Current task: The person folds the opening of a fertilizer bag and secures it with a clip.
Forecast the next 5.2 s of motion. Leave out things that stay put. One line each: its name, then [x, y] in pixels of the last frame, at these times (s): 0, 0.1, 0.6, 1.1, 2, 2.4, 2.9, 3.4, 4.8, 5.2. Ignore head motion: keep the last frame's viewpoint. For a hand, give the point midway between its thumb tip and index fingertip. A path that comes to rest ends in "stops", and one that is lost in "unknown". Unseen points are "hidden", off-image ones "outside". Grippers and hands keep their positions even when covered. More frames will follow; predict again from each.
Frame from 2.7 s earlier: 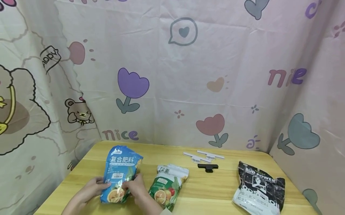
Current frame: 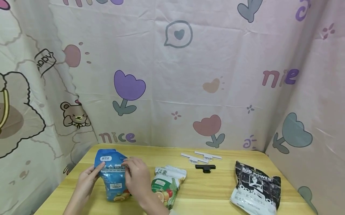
blue fertilizer bag: [114, 176] [114, 175] [115, 175] [116, 175] [117, 176] [117, 176] [115, 176] [116, 177] [116, 183] [117, 184]
left hand: [98, 166] [98, 166] [98, 165] [97, 166] [98, 165] [98, 165] [98, 166] [102, 161] [112, 176] [113, 177]
right hand: [119, 167] [119, 168] [121, 166] [129, 163] [129, 165] [130, 165] [122, 165] [121, 167] [116, 172] [117, 173]

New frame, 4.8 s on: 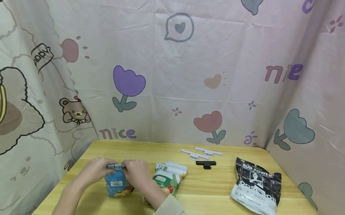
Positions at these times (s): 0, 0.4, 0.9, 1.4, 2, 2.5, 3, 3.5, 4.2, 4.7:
left hand: [112, 173] [114, 174] [114, 175] [117, 171] [115, 170] [115, 168] [112, 167] [109, 167] [107, 165] [110, 172]
right hand: [117, 169] [117, 170] [119, 170] [118, 172] [118, 172] [119, 171] [121, 170] [123, 171] [125, 171] [121, 170]

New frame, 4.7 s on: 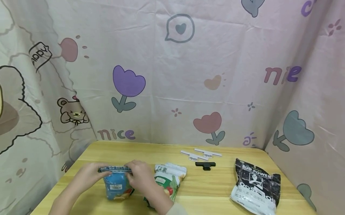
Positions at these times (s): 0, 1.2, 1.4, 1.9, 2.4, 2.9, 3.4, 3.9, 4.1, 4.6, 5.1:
left hand: [109, 173] [114, 177] [114, 177] [114, 177] [115, 174] [115, 172] [113, 172] [107, 171] [107, 171] [103, 170] [101, 170]

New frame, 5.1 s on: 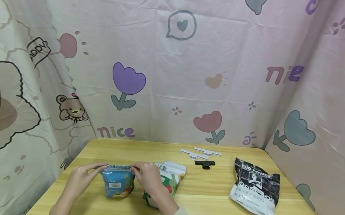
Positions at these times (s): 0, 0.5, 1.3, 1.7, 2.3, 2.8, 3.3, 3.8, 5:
black bag clip: [205, 164] [205, 164] [205, 164] [204, 164] [203, 162] [202, 160] [202, 160] [201, 159] [173, 157]
right hand: [124, 170] [141, 149] [192, 159] [203, 166] [203, 160] [200, 162] [201, 162] [199, 160] [171, 159]

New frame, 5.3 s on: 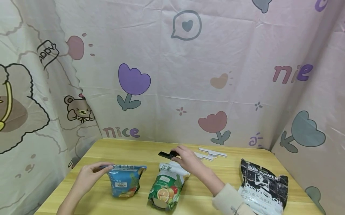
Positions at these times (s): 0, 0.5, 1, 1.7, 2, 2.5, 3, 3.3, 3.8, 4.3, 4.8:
black bag clip: [169, 156] [151, 151] [138, 152] [132, 156] [127, 157] [122, 162] [119, 165] [119, 165] [127, 163] stops
left hand: [108, 167] [108, 166] [108, 167] [108, 167] [109, 166] [108, 166] [107, 168] [107, 168] [109, 167] [108, 179] [114, 176]
right hand: [167, 158] [149, 154] [136, 154] [130, 156] [127, 157] [121, 164] [115, 167] [114, 168] [133, 170] [137, 172] [133, 170]

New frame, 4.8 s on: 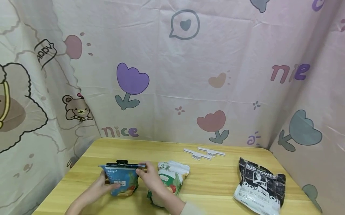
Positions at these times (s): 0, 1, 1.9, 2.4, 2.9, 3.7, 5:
blue fertilizer bag: [122, 180] [120, 173] [120, 177] stops
green and white fertilizer bag: [170, 183] [170, 183] [170, 183] [170, 183] [170, 183] [169, 185] [181, 183]
left hand: [112, 176] [106, 172] [108, 175] unknown
right hand: [132, 169] [127, 173] [124, 180] [122, 179] [140, 161] [188, 171] [192, 166]

